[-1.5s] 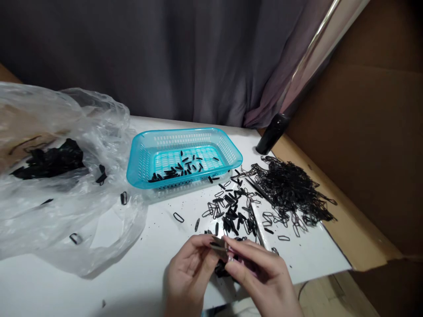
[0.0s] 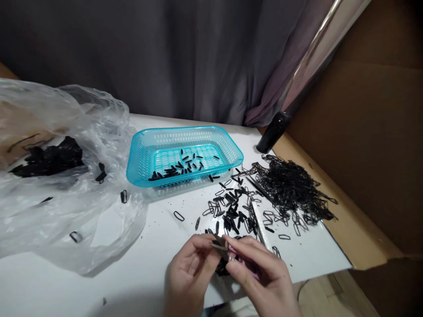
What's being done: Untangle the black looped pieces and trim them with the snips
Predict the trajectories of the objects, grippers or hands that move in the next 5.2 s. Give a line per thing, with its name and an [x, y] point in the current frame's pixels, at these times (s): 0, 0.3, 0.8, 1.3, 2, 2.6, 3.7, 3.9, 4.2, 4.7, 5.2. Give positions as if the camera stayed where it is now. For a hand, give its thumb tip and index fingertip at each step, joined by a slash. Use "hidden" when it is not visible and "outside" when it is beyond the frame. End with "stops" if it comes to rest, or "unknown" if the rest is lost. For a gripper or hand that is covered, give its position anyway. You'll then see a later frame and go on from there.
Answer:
pink-handled thread snips: [231, 255] [232, 256] [233, 253] [234, 252] [232, 254] [246, 241] [254, 241] [258, 240] [255, 239] [244, 242] [242, 236]
small black oblong piece: [216, 243] [216, 245] [217, 244] [220, 245] [217, 244] [213, 238] [232, 253] [236, 255] [237, 262] [238, 268] [230, 259]
left hand: [219, 247]/[214, 251] [218, 250]/[210, 260] [222, 249]/[213, 260] [222, 249]/[216, 259] [220, 247]/[216, 255] [213, 239]/[208, 226] [228, 263]/[224, 260] [231, 263]/[233, 264] [230, 270]/[229, 274] [230, 276]/[241, 287] [223, 266]/[231, 274]
right hand: [227, 262]/[221, 239] [230, 263]/[222, 241] [228, 261]/[224, 239] [231, 256]/[225, 242] [228, 261]/[223, 238] [245, 249]/[241, 232] [237, 245]/[233, 256] [242, 247]/[239, 260] [243, 250]/[238, 258] [243, 255]/[237, 265] [246, 242]/[232, 249]

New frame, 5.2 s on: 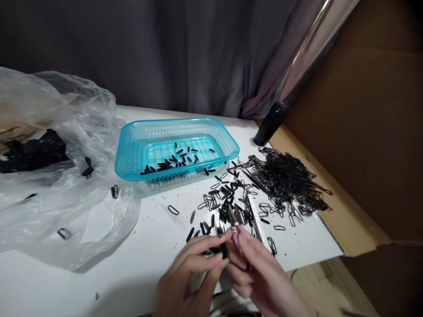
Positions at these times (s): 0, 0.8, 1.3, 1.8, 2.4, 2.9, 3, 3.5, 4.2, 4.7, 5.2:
pink-handled thread snips: [237, 229] [240, 258] [241, 258] [241, 261] [242, 261] [252, 260] [255, 257] [261, 250] [246, 259] stops
small black oblong piece: [224, 251] [219, 252] [219, 251] [218, 255] [219, 254] [220, 245] [219, 243] [221, 245] [223, 254] stops
left hand: [217, 258]/[224, 266] [215, 254]/[209, 260] [220, 255]/[215, 261] [219, 253]/[217, 259] [222, 254]/[218, 261] [220, 244]/[215, 253] [218, 247]/[213, 254] [220, 246]/[215, 256] [222, 255]/[217, 264] [223, 257]/[219, 270] [224, 260]/[220, 271]
right hand: [240, 235]/[226, 241] [232, 265]/[232, 242] [236, 264]/[232, 235] [232, 269]/[230, 245] [239, 261]/[232, 247] [246, 266]/[246, 243] [251, 262]/[251, 240] [257, 254]/[257, 236] [243, 266]/[241, 241] [242, 265]/[238, 242] [245, 267]/[239, 243]

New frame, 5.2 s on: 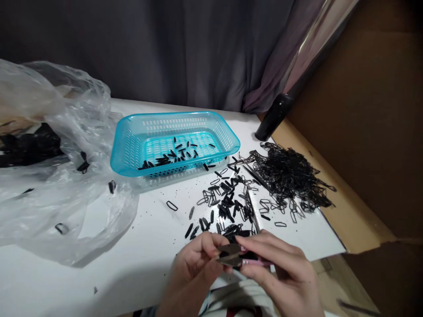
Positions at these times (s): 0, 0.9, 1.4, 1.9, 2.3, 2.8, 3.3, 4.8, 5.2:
pink-handled thread snips: [245, 257] [245, 257] [245, 258] [246, 255] [254, 253] [266, 227] [260, 234] [254, 263] [261, 260]
small black oblong piece: [223, 254] [223, 255] [223, 256] [225, 255] [225, 250] [229, 249] [239, 255] [231, 262] [229, 261]
left hand: [221, 258]/[218, 269] [225, 257]/[221, 268] [224, 259]/[216, 271] [224, 252]/[216, 266] [225, 250]/[217, 259] [231, 249]/[221, 257] [235, 265]/[239, 268] [231, 268]/[231, 268] [227, 265]/[229, 266]
right hand: [244, 266]/[237, 241] [240, 267]/[236, 241] [239, 267]/[235, 243] [242, 259]/[236, 244] [249, 257]/[245, 236] [263, 229]/[252, 221] [243, 248]/[238, 249] [255, 280]/[246, 245] [260, 273]/[253, 243]

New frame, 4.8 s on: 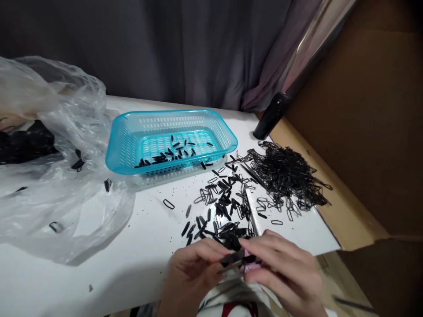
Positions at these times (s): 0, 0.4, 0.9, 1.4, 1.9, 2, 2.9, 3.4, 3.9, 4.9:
pink-handled thread snips: [249, 261] [256, 258] [257, 260] [254, 260] [246, 263] [246, 263] [248, 250] [252, 257] [264, 231] [246, 231]
small black oblong piece: [226, 260] [224, 259] [224, 261] [223, 260] [224, 261] [224, 261] [226, 253] [224, 251] [224, 238] [232, 257]
left hand: [225, 265]/[225, 266] [221, 262]/[224, 264] [223, 264]/[222, 267] [220, 264]/[220, 267] [226, 263]/[225, 271] [225, 263]/[225, 271] [223, 252]/[225, 263] [221, 249]/[225, 258] [222, 244]/[223, 245] [223, 255]/[225, 268]
right hand: [249, 277]/[241, 243] [255, 270]/[248, 241] [257, 274]/[249, 244] [253, 276]/[245, 246] [246, 277]/[239, 246] [247, 278]/[240, 245] [249, 256]/[244, 236] [248, 267]/[246, 235] [248, 240]/[244, 227] [236, 245]/[231, 250]

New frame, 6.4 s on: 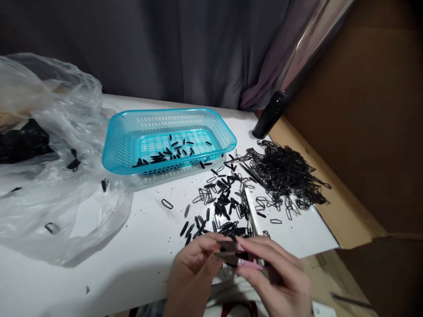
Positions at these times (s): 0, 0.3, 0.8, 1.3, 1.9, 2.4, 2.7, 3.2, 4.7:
pink-handled thread snips: [243, 258] [244, 257] [243, 255] [242, 255] [241, 255] [242, 256] [241, 255] [250, 248] [322, 203]
small black oblong piece: [223, 251] [223, 250] [223, 251] [221, 251] [222, 253] [222, 253] [222, 251] [224, 245] [296, 156]
left hand: [225, 247]/[223, 251] [223, 249]/[221, 254] [221, 251]/[223, 258] [220, 250]/[223, 255] [222, 255]/[221, 259] [222, 253]/[225, 257] [222, 250]/[225, 257] [219, 242]/[221, 253] [312, 167]/[287, 173]
right hand: [236, 268]/[238, 242] [237, 270]/[239, 242] [237, 265]/[238, 240] [236, 262]/[236, 242] [236, 265]/[236, 242] [237, 266]/[236, 241] [235, 264]/[236, 240] [245, 251]/[247, 237] [252, 205]/[257, 202]

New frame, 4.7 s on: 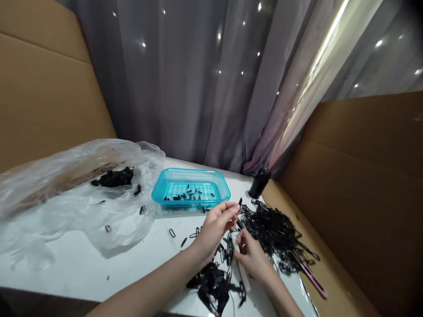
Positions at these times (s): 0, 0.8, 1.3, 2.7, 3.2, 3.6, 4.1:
white craft knife: hidden [240, 228] [237, 234] [237, 237] [247, 238] [229, 257] [244, 237]
small black oblong piece: [240, 202] [209, 218] [210, 226] [213, 235] hidden hidden hidden
left hand: [242, 206]/[239, 211] [211, 212]/[209, 227] [209, 219]/[207, 235] [211, 233]/[210, 239] [207, 218]/[206, 233] [201, 215]/[201, 226] [209, 254]/[206, 254]
right hand: [235, 250]/[239, 246] [223, 216]/[225, 218] [216, 224]/[220, 225] [215, 230]/[219, 232] [224, 226]/[226, 228] [213, 247]/[214, 243] [225, 224]/[230, 224]

